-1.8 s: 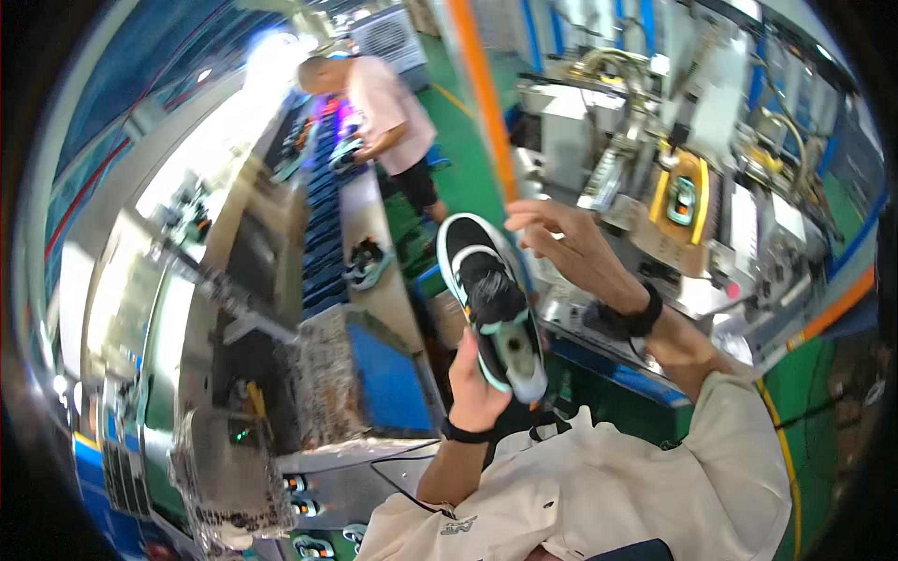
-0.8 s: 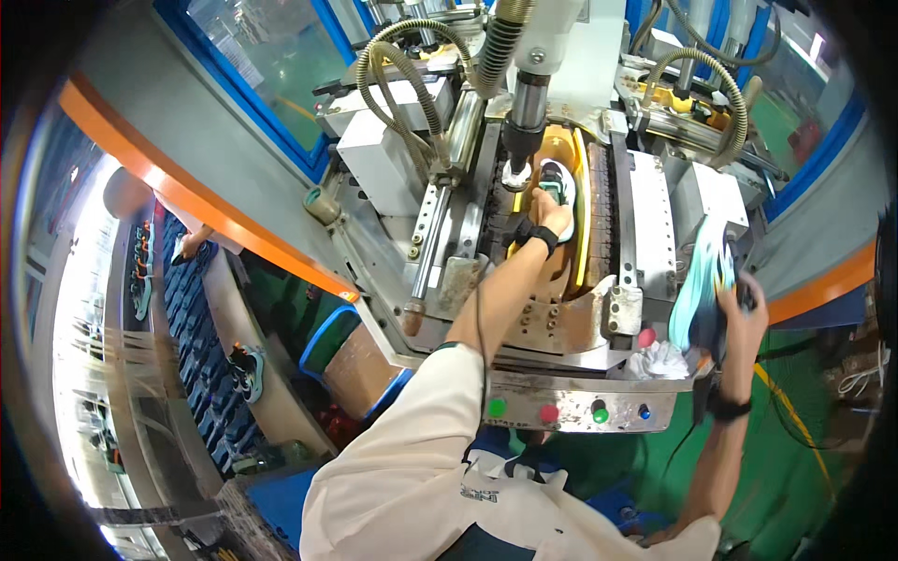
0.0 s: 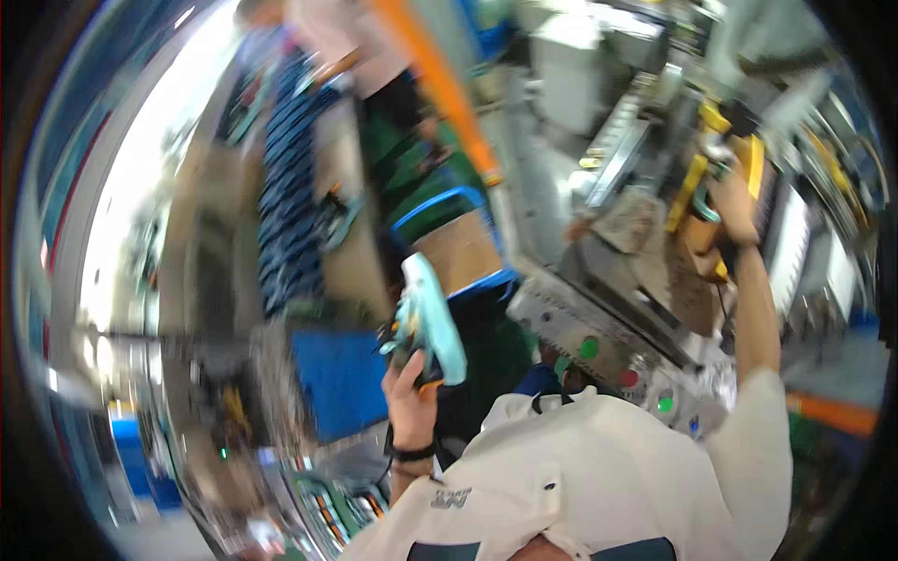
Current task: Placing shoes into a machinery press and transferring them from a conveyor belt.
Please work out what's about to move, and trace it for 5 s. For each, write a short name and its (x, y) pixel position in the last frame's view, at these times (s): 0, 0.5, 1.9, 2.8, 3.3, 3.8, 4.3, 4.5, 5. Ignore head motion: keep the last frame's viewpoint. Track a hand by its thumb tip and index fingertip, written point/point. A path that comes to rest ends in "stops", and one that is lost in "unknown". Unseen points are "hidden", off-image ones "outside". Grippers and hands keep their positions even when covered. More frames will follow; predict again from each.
black and mint sneaker: (425, 323) (422, 446) (301, 477) hidden hidden hidden hidden hidden hidden
black and mint sneaker: (710, 189) (717, 190) (717, 190) (717, 190) (717, 190) (746, 194) (729, 212) (641, 253) (487, 351)
black and mint sneaker: hidden hidden hidden (436, 329) (589, 218) (766, 341) (781, 230) (725, 199) (739, 184)
left hand: (423, 360)/(420, 343) (438, 437)/(443, 428) (313, 460)/(312, 474) (274, 476)/(299, 446) (593, 386)/(591, 326) (757, 220)/(734, 194) (713, 214)/(714, 211) (608, 276)/(608, 245) (483, 392)/(479, 375)
right hand: (710, 179)/(724, 172) (579, 309)/(581, 306) (150, 407)/(147, 394) (254, 498)/(235, 500) (614, 405)/(643, 343) (793, 387)/(809, 372) (811, 220)/(817, 226) (745, 175)/(758, 177) (684, 250)/(682, 237)

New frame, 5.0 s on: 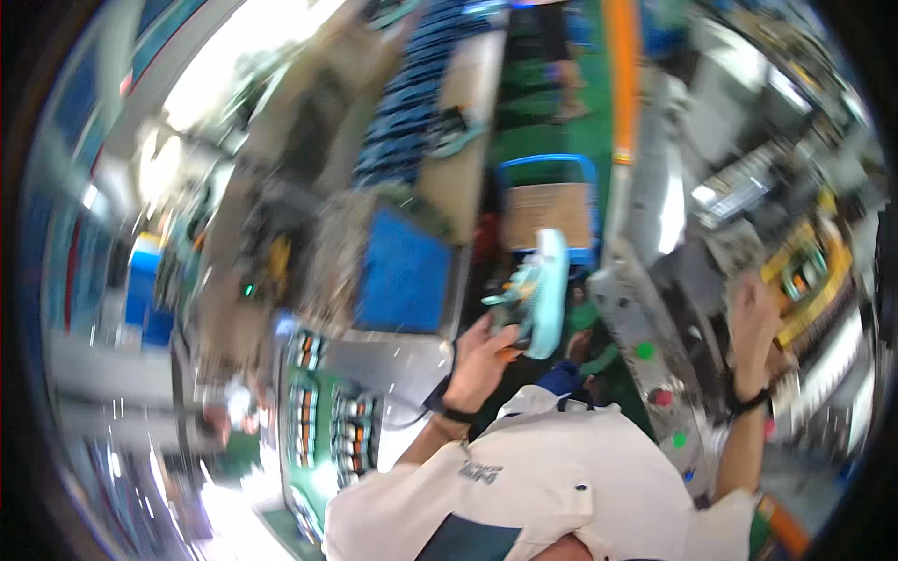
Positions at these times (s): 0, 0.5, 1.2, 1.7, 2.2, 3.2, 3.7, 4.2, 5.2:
black and mint sneaker: (533, 295) (432, 381) (314, 383) (298, 372) hidden hidden hidden hidden (307, 378)
black and mint sneaker: (803, 273) (803, 273) (803, 273) (803, 273) (803, 273) (803, 273) (789, 264) (624, 288) (465, 362)
black and mint sneaker: hidden hidden hidden (192, 262) (165, 280) (789, 442) (818, 458) (804, 275) (801, 274)
left hand: (513, 330)/(516, 313) (436, 393)/(440, 384) (321, 382)/(326, 385) (321, 372)/(308, 375) (302, 367)/(307, 331) (801, 377)/(794, 352) (806, 299)/(805, 274) (648, 289)/(659, 258) (421, 399)/(425, 396)
right hand: (744, 296)/(747, 283) (646, 310)/(645, 298) (187, 235)/(187, 219) (177, 268)/(185, 263) (166, 278)/(125, 267) (770, 471)/(780, 463) (811, 477)/(820, 482) (817, 267)/(827, 273) (645, 303)/(643, 290)

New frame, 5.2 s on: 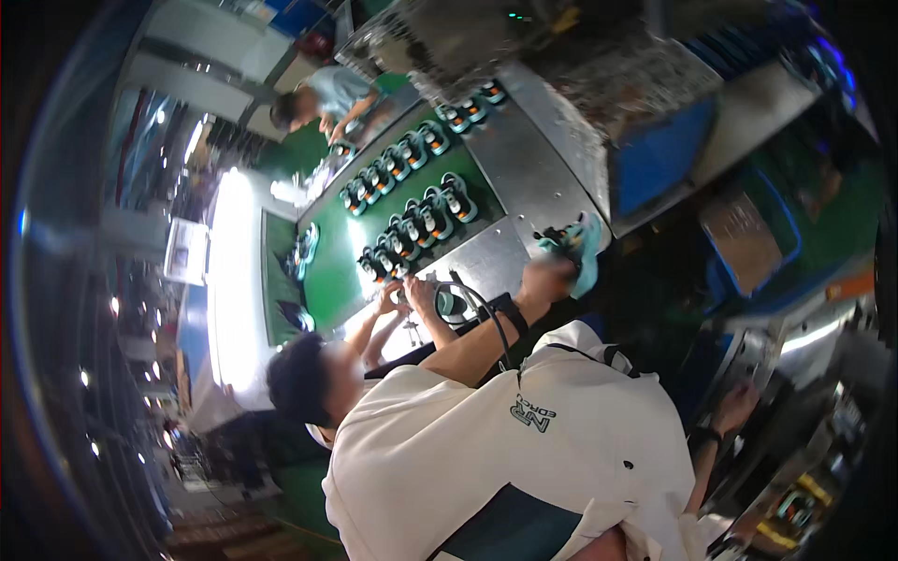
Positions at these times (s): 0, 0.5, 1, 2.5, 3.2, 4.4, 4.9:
black and mint sneaker: (572, 252) (472, 189) (469, 177) hidden hidden hidden hidden
black and mint sneaker: (800, 505) (800, 505) (800, 505) (800, 505) (788, 522) (788, 308) (793, 323)
black and mint sneaker: hidden hidden hidden outside outside (803, 517) (803, 517)
left hand: (568, 262)/(569, 262) (489, 199)/(474, 200) (496, 192)/(474, 193) (735, 553)/(761, 534) (782, 518)/(781, 514) (767, 299)/(768, 297) (772, 310)/(771, 310)
right hand: (743, 385)/(751, 376) outside outside outside unknown

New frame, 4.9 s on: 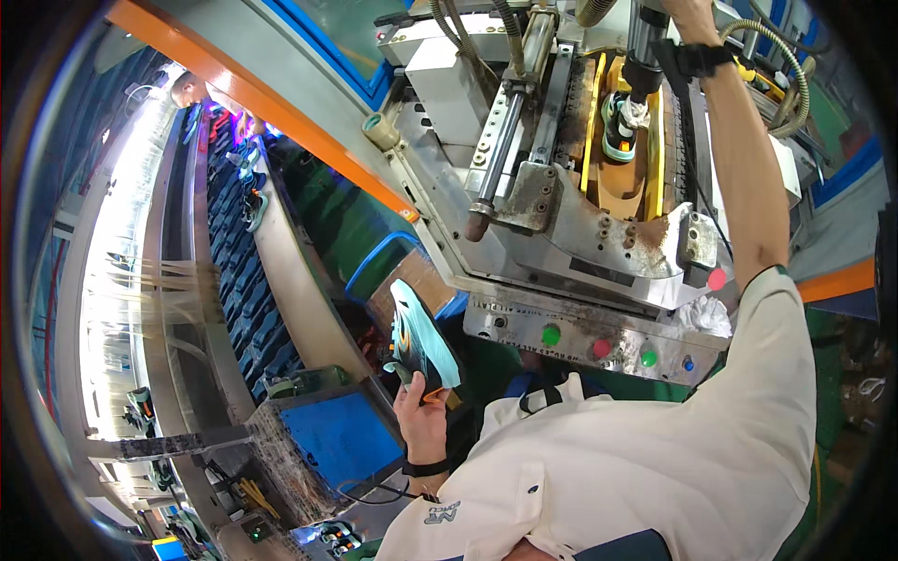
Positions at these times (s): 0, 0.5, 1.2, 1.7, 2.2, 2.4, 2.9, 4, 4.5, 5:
black and mint sneaker: (420, 341) (405, 397) (395, 549) (365, 560) stops
black and mint sneaker: (620, 126) (620, 126) hidden hidden hidden hidden hidden (621, 120) (505, 253) (406, 392)
black and mint sneaker: hidden hidden hidden hidden (189, 532) (177, 510) (277, 332) (768, 253) (634, 149) (638, 132)
left hand: (414, 376)/(418, 367) (425, 414)/(421, 401) (406, 540)/(411, 540) (368, 551)/(376, 554) (370, 540)/(374, 553) (381, 531)/(378, 530) (275, 535)/(244, 483) (625, 145)/(606, 131) (484, 305)/(480, 286) (422, 413)/(423, 401)
right hand: outside (559, 110)/(558, 72) (271, 269)/(242, 265) (185, 547)/outside (185, 531)/(185, 542) (187, 534)/(179, 544) (219, 530)/(176, 492) (785, 251)/(793, 239) (622, 117)/(636, 111) (564, 259)/(557, 246)

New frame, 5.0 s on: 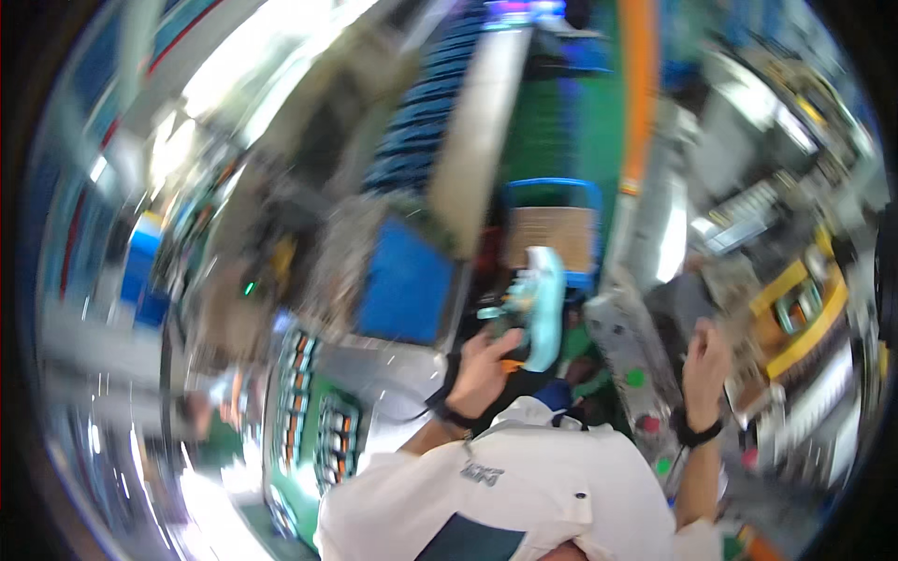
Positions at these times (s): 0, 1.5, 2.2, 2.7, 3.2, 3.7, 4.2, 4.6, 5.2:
black and mint sneaker: (530, 309) (292, 359) hidden hidden hidden hidden hidden hidden (296, 369)
black and mint sneaker: (797, 306) (797, 306) (797, 306) (797, 306) (797, 306) (785, 297) (625, 302) (544, 300) (474, 363)
black and mint sneaker: hidden hidden (162, 241) (455, 301) (751, 455) (793, 489) (791, 310) (803, 304) (803, 304)
left hand: (514, 333)/(520, 325) (291, 362)/(291, 371) (323, 369)/(329, 355) (398, 331)/(443, 304) (771, 401)/(772, 362) (792, 323)/(793, 296) (646, 292)/(650, 275) (536, 320)/(543, 308) (418, 405)/(425, 398)
right hand: (701, 339)/(706, 325) (207, 180)/(203, 168) (151, 243)/(150, 215) (453, 315)/(506, 251) (740, 484)/(761, 476) (793, 506)/(804, 509) (809, 297)/(819, 302) (776, 314)/(782, 305) (643, 320)/(643, 310)

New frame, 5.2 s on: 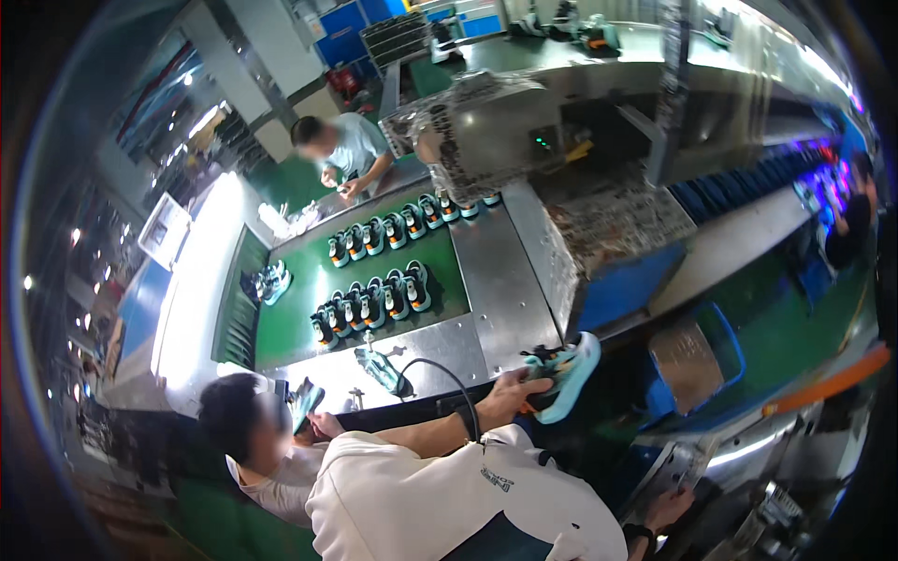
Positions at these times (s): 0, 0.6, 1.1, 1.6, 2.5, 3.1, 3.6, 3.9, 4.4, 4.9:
black and mint sneaker: (561, 376) (431, 246) (419, 222) (463, 161) hidden hidden hidden hidden hidden hidden
black and mint sneaker: outside outside outside outside outside outside outside outside (721, 486) (654, 441)
black and mint sneaker: hidden hidden hidden hidden (490, 98) (722, 554) hidden hidden outside outside
left hand: (550, 382)/(552, 379) (441, 261)/(441, 263) (434, 238)/(433, 243) (484, 165)/(471, 165) (533, 241)/(574, 265) (704, 537)/(722, 527) outside outside (730, 493)/(733, 485) (651, 456)/(654, 450)
right hand: (679, 489)/(685, 483) (572, 37)/(582, 28) unknown

